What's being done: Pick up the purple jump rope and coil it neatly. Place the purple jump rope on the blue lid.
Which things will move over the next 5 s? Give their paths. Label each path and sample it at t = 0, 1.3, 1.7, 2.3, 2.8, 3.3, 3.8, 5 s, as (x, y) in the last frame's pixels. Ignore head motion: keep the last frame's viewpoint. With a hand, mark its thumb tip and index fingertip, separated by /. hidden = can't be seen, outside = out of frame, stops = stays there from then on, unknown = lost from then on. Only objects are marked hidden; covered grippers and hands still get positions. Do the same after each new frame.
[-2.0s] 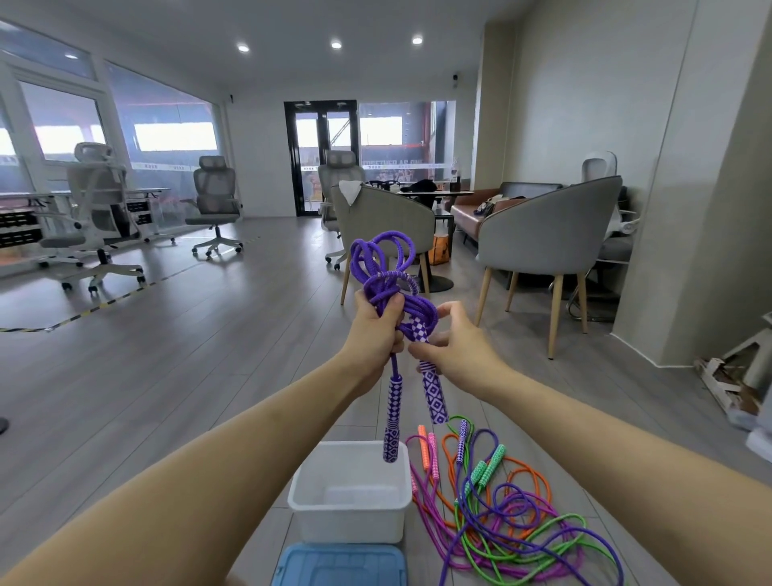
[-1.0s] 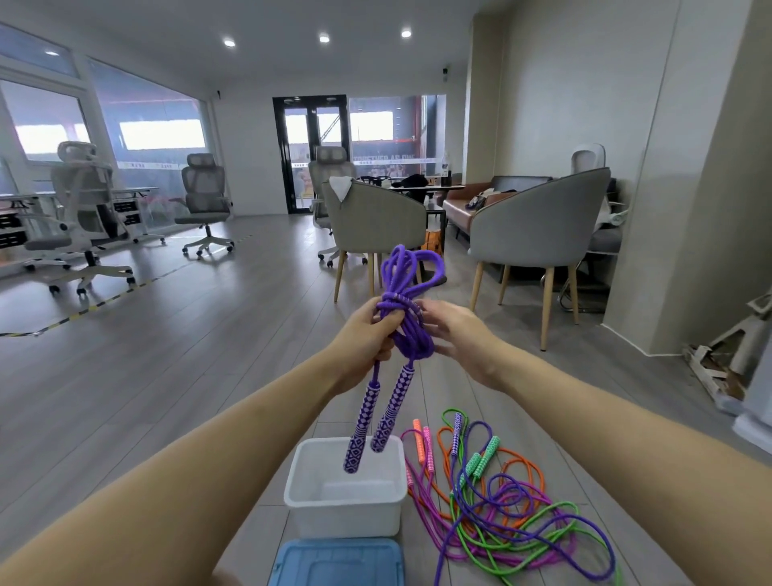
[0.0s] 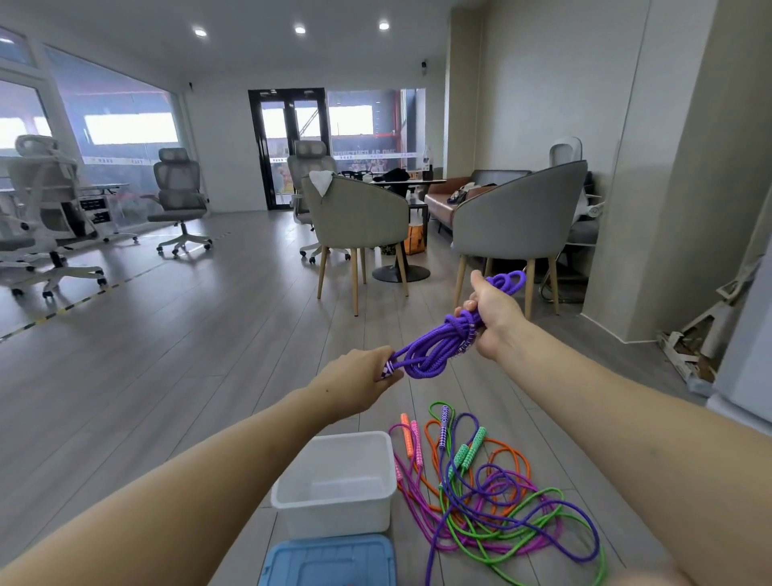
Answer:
purple jump rope with patterned handles: (444, 338) (428, 330) (409, 335) (393, 367) (351, 387) (301, 491) outside outside
left hand: (402, 372)/(394, 369) (428, 347)/(428, 338) (401, 355)/(401, 328) (400, 337)/(399, 339) (350, 395)/(356, 397) (321, 533)/(318, 501) outside outside
right hand: (466, 276)/(466, 294) (456, 256)/(429, 281) (402, 291)/(407, 291) (396, 294)/(388, 307) (351, 306)/(352, 311) (288, 482)/(291, 461) (287, 585)/(295, 566) (374, 575)/(364, 567)

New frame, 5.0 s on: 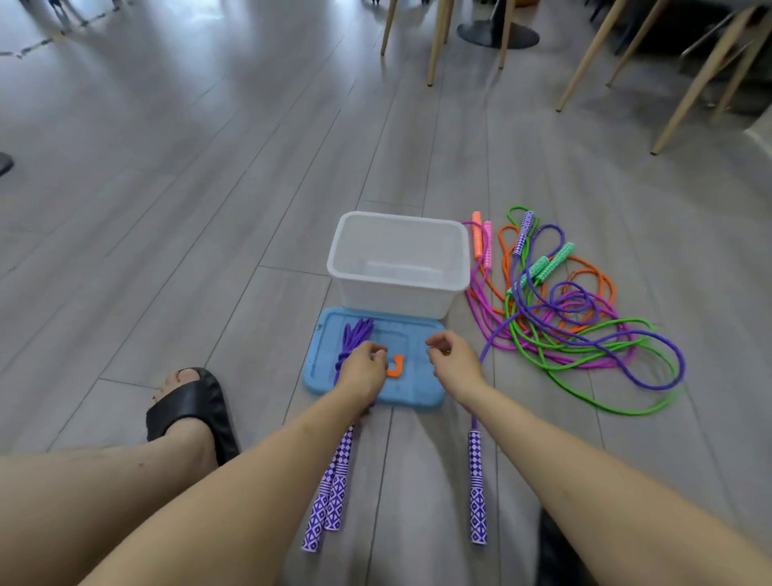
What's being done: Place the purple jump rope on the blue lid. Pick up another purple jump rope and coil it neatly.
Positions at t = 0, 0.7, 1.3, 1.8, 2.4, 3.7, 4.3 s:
purple jump rope with patterned handles: (555, 317) (554, 313) (554, 313) (685, 239) outside outside (453, 38)
left hand: (379, 355)/(386, 357) (482, 371)/(469, 366) (495, 342)/(501, 354) (572, 75)/(577, 110) outside outside outside
right hand: (433, 354)/(425, 346) (516, 338)/(507, 332) (522, 333)/(524, 333) (731, 99)/(732, 122) outside (538, 11)/outside outside

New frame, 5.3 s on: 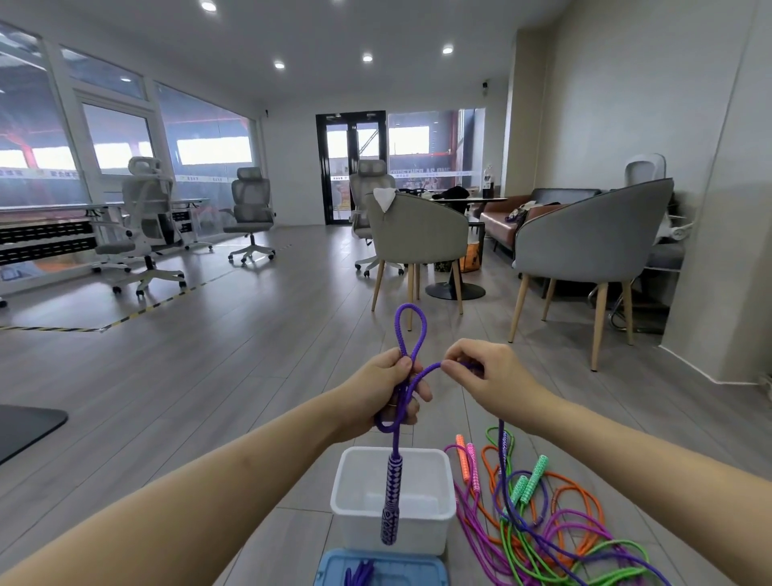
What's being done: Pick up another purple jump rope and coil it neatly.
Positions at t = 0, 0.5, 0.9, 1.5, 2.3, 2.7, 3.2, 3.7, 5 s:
purple jump rope with patterned handles: (408, 381) (423, 384) (401, 360) (428, 356) (377, 330) (375, 335) (357, 331) (365, 353) (351, 343)
left hand: (409, 358)/(423, 372) (427, 370)/(444, 386) (408, 343)/(416, 356) (434, 342)/(454, 351) (373, 312)/(391, 326) (365, 318)/(384, 319) (349, 302)/(362, 310) (374, 319)/(379, 335) (358, 312)/(364, 326)
right hand: (442, 366)/(444, 368) (435, 366)/(437, 362) (478, 350)/(485, 367) (452, 332)/(450, 328) (447, 374)/(442, 376) (456, 340)/(438, 336) (430, 390)/(429, 391) (461, 370)/(454, 371) (486, 350)/(495, 360)

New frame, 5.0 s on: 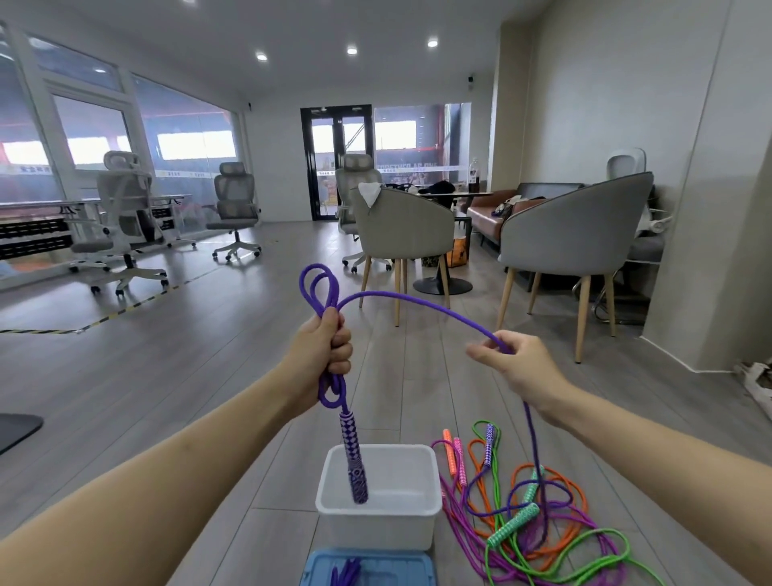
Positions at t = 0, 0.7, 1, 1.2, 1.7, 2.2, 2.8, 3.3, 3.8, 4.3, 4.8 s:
purple jump rope with patterned handles: (329, 341) (390, 349) (398, 356) (396, 358) (391, 356) (352, 348) (360, 354) (396, 386) (373, 376) (372, 352) (402, 357)
left hand: (336, 309)/(342, 323) (403, 336)/(416, 340) (412, 338)/(427, 346) (408, 339)/(424, 345) (397, 333)/(413, 346) (358, 317)/(371, 332) (371, 323)/(383, 343) (409, 358)/(421, 382) (401, 375)/(393, 390) (386, 331)/(389, 345) (417, 339)/(425, 352)
right hand: (467, 345)/(476, 356) (432, 332)/(432, 324) (424, 345)/(406, 333) (422, 351)/(406, 340) (422, 359)/(405, 345) (438, 378)/(433, 381) (438, 368)/(432, 368) (415, 381)/(424, 373) (450, 354)/(461, 351) (477, 334)/(468, 332) (427, 342)/(424, 341)

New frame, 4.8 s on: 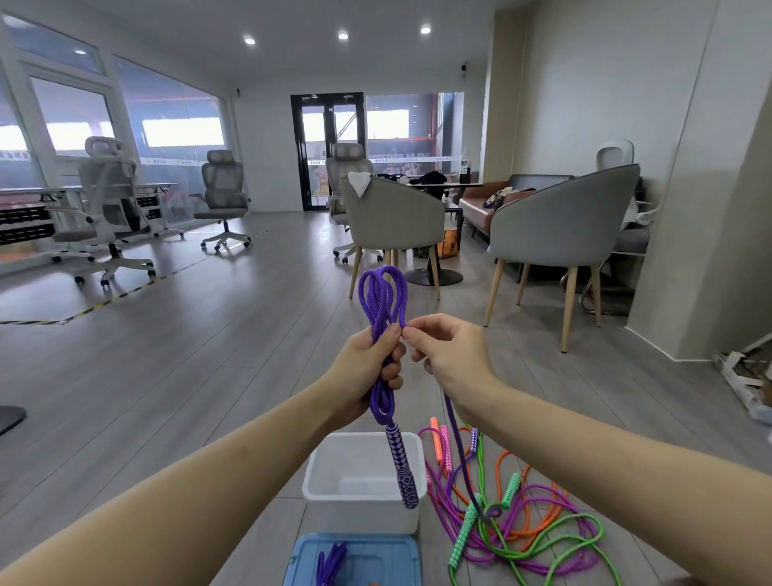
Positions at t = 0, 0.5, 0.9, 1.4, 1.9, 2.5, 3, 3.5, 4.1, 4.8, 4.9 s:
purple jump rope with patterned handles: (384, 344) (335, 331) (299, 319) (363, 355) (374, 360) (365, 345) (334, 290) (369, 338) (322, 304) (378, 341) (373, 336)
left hand: (399, 327)/(407, 340) (335, 311)/(348, 316) (305, 289)/(316, 300) (378, 331)/(390, 345) (391, 339)/(406, 353) (393, 337)/(390, 346) (360, 274)/(348, 285) (396, 344)/(397, 343) (338, 285)/(337, 298) (394, 322)/(405, 331) (387, 318)/(398, 330)
right hand: (408, 329)/(405, 329) (398, 356)/(392, 355) (441, 355)/(437, 369) (402, 357)/(397, 360) (401, 354)/(400, 351) (419, 351)/(417, 355) (453, 263)/(440, 278) (457, 292)/(445, 294) (457, 327)/(448, 336) (401, 334)/(394, 328) (401, 336)/(392, 328)

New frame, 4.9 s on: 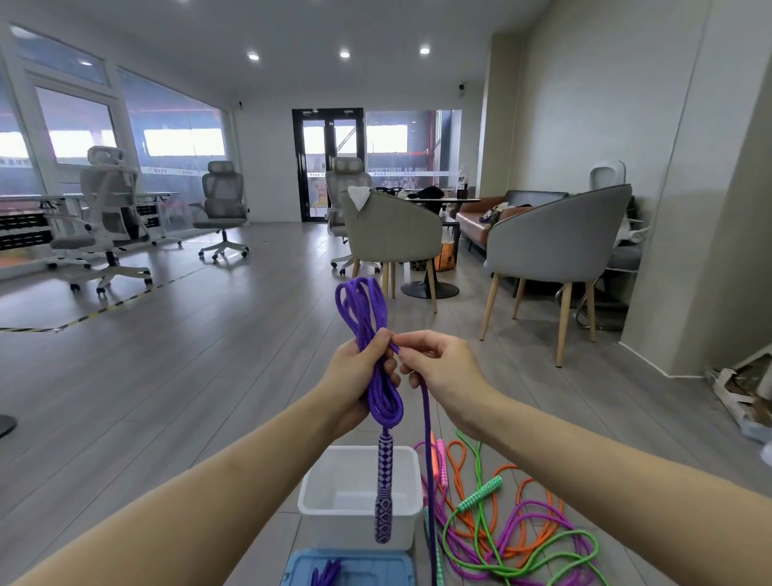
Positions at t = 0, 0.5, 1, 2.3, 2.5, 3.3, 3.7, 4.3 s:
purple jump rope with patterned handles: (374, 350) (292, 321) (363, 369) (364, 364) (352, 355) (352, 336) (356, 344) (401, 409)
left hand: (388, 332)/(399, 345) (298, 293)/(308, 302) (383, 344)/(394, 363) (382, 338)/(389, 355) (365, 327)/(374, 345) (372, 315)/(368, 333) (383, 338)/(375, 341) (400, 442)/(407, 416)
right hand: (402, 351)/(392, 342) (384, 400)/(367, 407) (401, 383)/(399, 375) (416, 383)/(420, 385) (428, 373)/(440, 382) (421, 386)/(421, 398) (415, 336)/(412, 346) (434, 373)/(435, 390)

